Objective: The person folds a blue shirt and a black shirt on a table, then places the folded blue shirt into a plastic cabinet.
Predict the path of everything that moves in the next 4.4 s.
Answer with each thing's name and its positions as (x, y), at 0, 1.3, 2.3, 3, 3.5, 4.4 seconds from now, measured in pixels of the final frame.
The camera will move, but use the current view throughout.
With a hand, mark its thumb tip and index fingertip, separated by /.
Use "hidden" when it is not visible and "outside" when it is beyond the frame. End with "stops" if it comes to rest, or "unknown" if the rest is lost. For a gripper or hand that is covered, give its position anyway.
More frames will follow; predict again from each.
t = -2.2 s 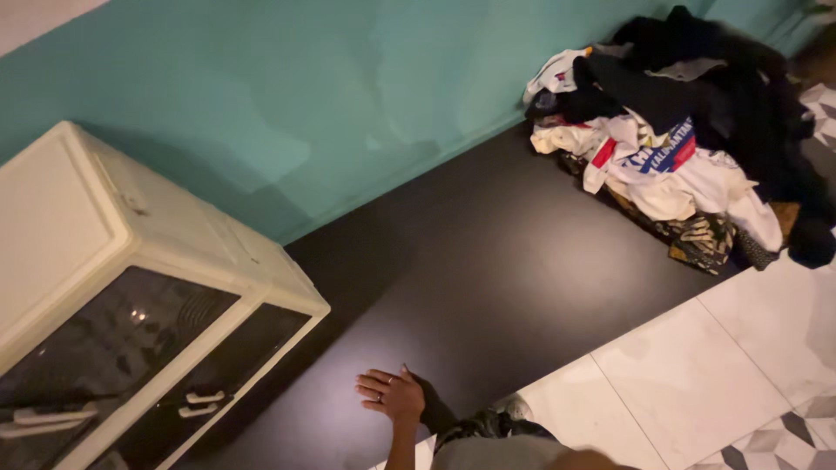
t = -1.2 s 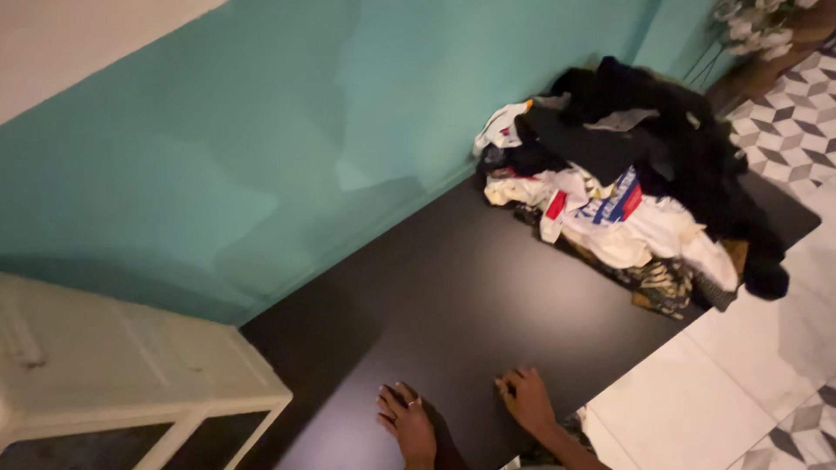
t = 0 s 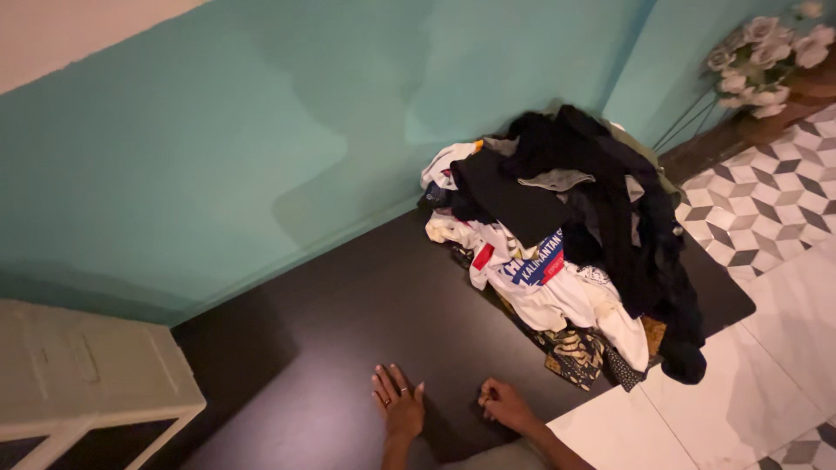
black T-shirt with pink print: (564, 154) (564, 154) (550, 171) (547, 146) (461, 152) (512, 188)
left hand: (423, 382)/(390, 363) (517, 243)/(516, 235) (524, 160)/(511, 173) (446, 123)/(453, 98) (309, 175)/(327, 147) (405, 190)/(404, 191)
right hand: (478, 397)/(482, 394) (543, 280)/(542, 286) (553, 275)/(552, 286) (595, 211)/(554, 214) (626, 182)/(596, 174) (618, 171)/(597, 162)

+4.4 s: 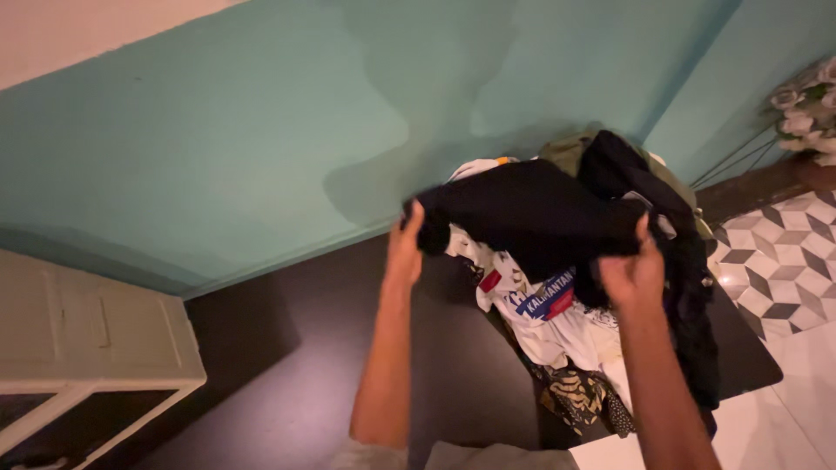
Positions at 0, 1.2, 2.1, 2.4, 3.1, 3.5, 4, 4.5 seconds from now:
black T-shirt with pink print: (529, 215) (316, 284) (288, 279) (338, 316) (369, 347) (377, 372) (390, 378) (390, 378)
left hand: (416, 207)/(417, 204) (3, 390)/outside outside (164, 467)/(187, 444) outside outside outside/(316, 459) outside/(262, 466)
right hand: (645, 216)/(624, 201) (568, 210)/(540, 180) (445, 229)/(438, 206) (460, 317)/(464, 305) (485, 390)/(501, 374) (508, 425)/(523, 401) (411, 452)/(394, 433) (443, 437)/(446, 398)

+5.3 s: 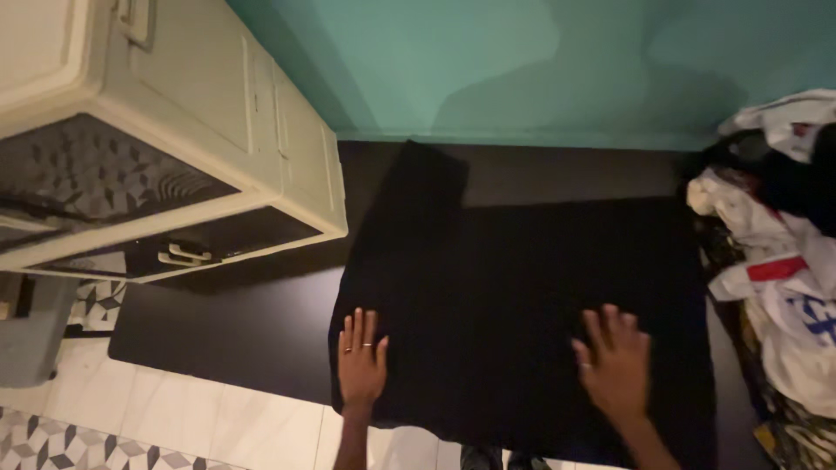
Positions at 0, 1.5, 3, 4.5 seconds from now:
black T-shirt with pink print: (520, 313) (520, 313) (520, 313) (493, 284)
left hand: (387, 338)/(371, 309) (460, 210)/(449, 182) (360, 298)/(343, 277) (341, 391)/(322, 383)
right hand: (576, 346)/(589, 311) (500, 222)/(506, 193) (655, 326)/(681, 299) (637, 416)/(680, 417)

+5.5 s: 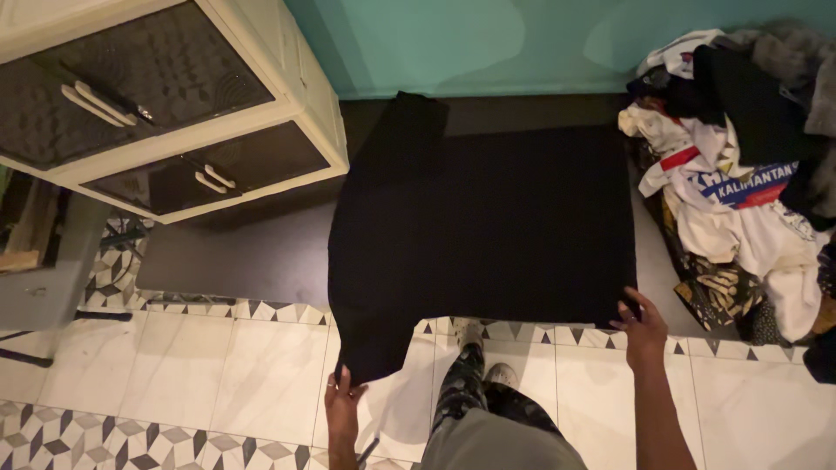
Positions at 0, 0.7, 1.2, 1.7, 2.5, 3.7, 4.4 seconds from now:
black T-shirt with pink print: (481, 228) (483, 223) (484, 192) (488, 201) (492, 206) (491, 228) (493, 220)
left hand: (343, 368)/(349, 368) (320, 287)/(327, 282) (336, 160)/(338, 157) (362, 232)/(340, 224) (350, 256)/(342, 263) (394, 266)/(379, 251) (460, 269)/(449, 244)
right hand: (620, 307)/(628, 289) (637, 311)/(624, 286) (626, 230)/(630, 226) (606, 226)/(630, 218) (627, 256)/(630, 259) (614, 252)/(631, 250) (544, 255)/(541, 241)

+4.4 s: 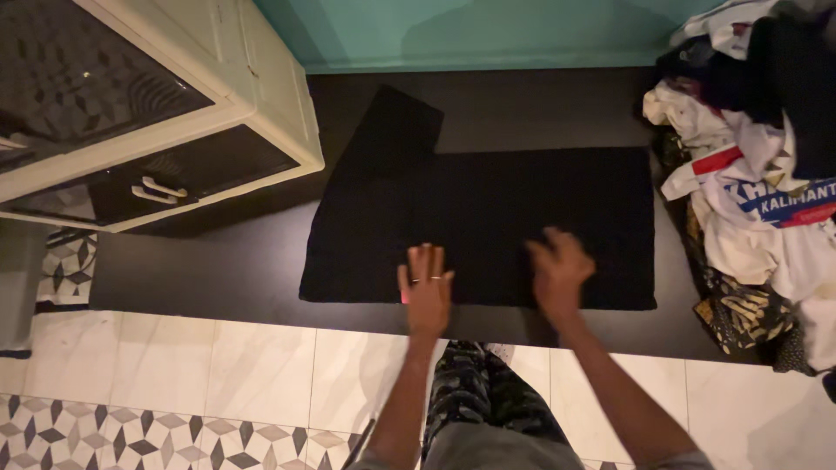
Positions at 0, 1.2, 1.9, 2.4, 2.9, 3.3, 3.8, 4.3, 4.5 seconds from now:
black T-shirt with pink print: (481, 228) (481, 228) (481, 228) (488, 224) (465, 219) (481, 221) stops
left hand: (447, 274)/(435, 246) (342, 273)/(324, 254) (338, 212)/(332, 202) (368, 184)/(355, 173) (364, 245)/(367, 236) (346, 279)/(341, 273) (353, 275)/(345, 258) (351, 282)/(342, 239) (348, 287)/(338, 241)
right hand: (541, 258)/(538, 243) (597, 276)/(606, 244) (399, 282)/(387, 270) (381, 260)/(381, 256) (420, 226)/(393, 242) (417, 241)/(414, 239) (410, 243)/(432, 243) (420, 245)/(426, 244) (416, 244)/(424, 248)

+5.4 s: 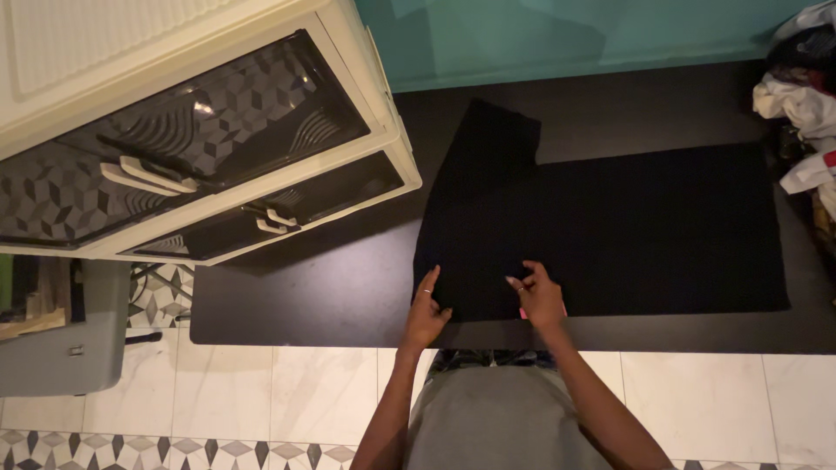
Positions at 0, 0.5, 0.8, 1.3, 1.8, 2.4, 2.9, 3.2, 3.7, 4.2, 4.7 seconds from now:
black T-shirt with pink print: (594, 235) (599, 238) (599, 238) (599, 238) (599, 238) (599, 238) (599, 238) (599, 238) (599, 238) (611, 252) (602, 268)
left hand: (450, 313)/(437, 265) (471, 283)/(462, 255) (470, 281)/(456, 253) (467, 282)/(453, 253) (481, 281)/(467, 257) (496, 283)/(475, 264) (517, 198)/(502, 176) (512, 167)/(498, 147) (502, 157)/(508, 120) (484, 178)/(486, 160) (479, 283)/(482, 260)
right hand: (510, 280)/(527, 263) (480, 293)/(481, 263) (493, 282)/(502, 249) (552, 275)/(565, 245) (675, 258)/(693, 234) (711, 277)/(730, 250) (682, 219)/(689, 191) (678, 176)/(684, 150) (725, 187)/(718, 150) (758, 174)/(751, 163) (765, 241)/(749, 233)

